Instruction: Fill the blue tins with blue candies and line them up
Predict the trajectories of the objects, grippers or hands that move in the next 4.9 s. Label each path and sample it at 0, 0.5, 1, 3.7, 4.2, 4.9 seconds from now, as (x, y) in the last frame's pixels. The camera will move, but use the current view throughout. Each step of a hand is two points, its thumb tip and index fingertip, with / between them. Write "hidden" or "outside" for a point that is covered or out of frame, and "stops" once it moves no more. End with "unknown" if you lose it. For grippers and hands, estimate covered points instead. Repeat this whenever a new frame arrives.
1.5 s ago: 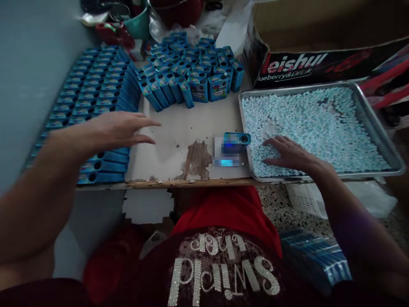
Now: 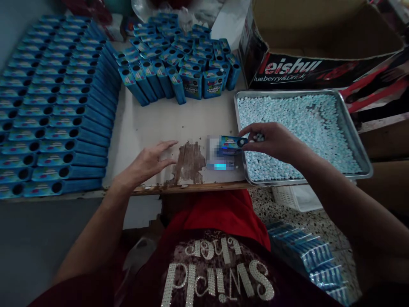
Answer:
blue candy tin: (233, 145) (233, 145) (233, 145) (92, 25) hidden hidden
blue candy tin: (178, 88) (178, 88) (178, 88) (222, 145) stops
handful of blue candies: (257, 137) (268, 131) (267, 140) hidden hidden hidden
left hand: (177, 158)/(179, 143) (175, 158)/(176, 142) (186, 154)/(185, 139) (112, 21)/(97, 22) unknown
right hand: (240, 149)/(238, 138) (266, 136)/(266, 127) (258, 132)/(262, 134) (231, 144)/(233, 145) (241, 165)/(240, 168) (257, 156)/(254, 151)

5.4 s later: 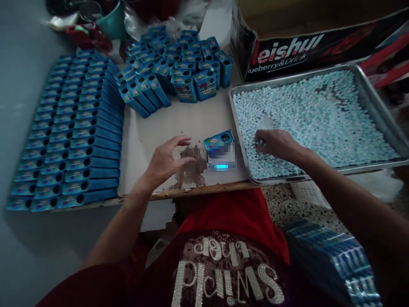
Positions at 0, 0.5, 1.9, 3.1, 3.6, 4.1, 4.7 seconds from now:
blue candy tin: (219, 143) (246, 110) (220, 143) (217, 143) (222, 142) (245, 104) (246, 115)
left hand: (198, 159)/(193, 141) (237, 108)/(248, 108) (221, 150)/(211, 138) (202, 149)/(189, 128) (221, 152)/(211, 137) (255, 128)/(261, 134) (252, 127)/(260, 128)
right hand: (259, 146)/(256, 141) (265, 93)/(255, 115) (257, 124)/(255, 123) (227, 121)/(236, 129) (241, 123)/(245, 123) (255, 114)/(253, 122) (262, 120)/(256, 118)

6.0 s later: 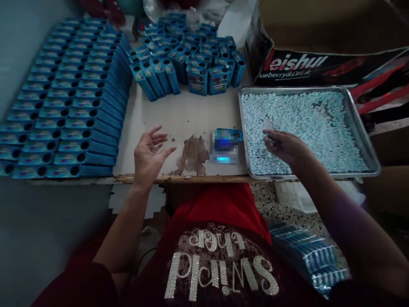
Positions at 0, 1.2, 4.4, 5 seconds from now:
blue candy tin: (144, 84) (144, 84) (188, 120) (229, 143)
left hand: (176, 148)/(160, 127) (223, 144)/(219, 127) (180, 129)/(187, 119) (214, 147)/(230, 137)
right hand: (266, 133)/(264, 132) (265, 125)/(272, 116) (280, 107)/(277, 106) (269, 155)/(268, 150)

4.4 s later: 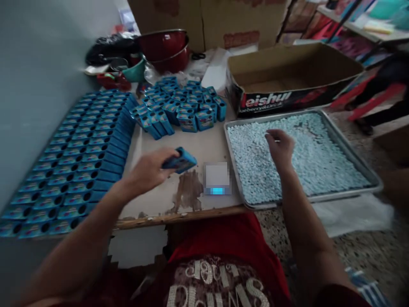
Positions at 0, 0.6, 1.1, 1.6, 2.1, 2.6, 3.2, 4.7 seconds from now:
blue candy tin: (180, 161) (218, 179) stops
left hand: (173, 170)/(179, 159) (205, 184)/(218, 172) (185, 183)/(191, 171) (200, 189)/(201, 168) (198, 190)/(198, 172) (187, 188)/(189, 174) (202, 173)/(203, 167) (190, 173)/(188, 168)
right hand: (262, 137)/(260, 136) (264, 181)/(263, 176) (260, 169)/(264, 168) (253, 170)/(254, 170) (232, 171)/(222, 175) (254, 159)/(255, 158) (253, 180)/(251, 179) (214, 167)/(226, 163)

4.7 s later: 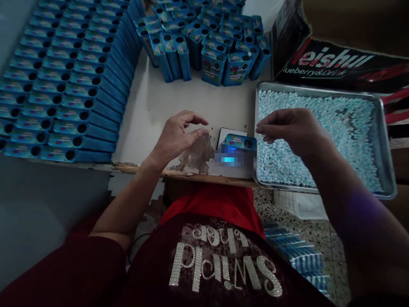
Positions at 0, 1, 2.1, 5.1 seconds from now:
blue candy tin: (239, 143) (239, 143) (239, 143) outside
left hand: (208, 131)/(207, 125) (215, 134)/(213, 129) (218, 135)/(215, 129) outside
right hand: (246, 130)/(257, 130) (245, 139)/(245, 140) (273, 149)/(272, 149) unknown

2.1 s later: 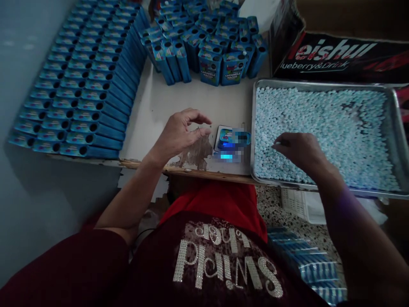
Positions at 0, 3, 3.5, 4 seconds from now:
blue candy tin: (233, 139) outside (134, 8) hidden
left hand: (212, 130)/(210, 125) (152, 2)/outside unknown

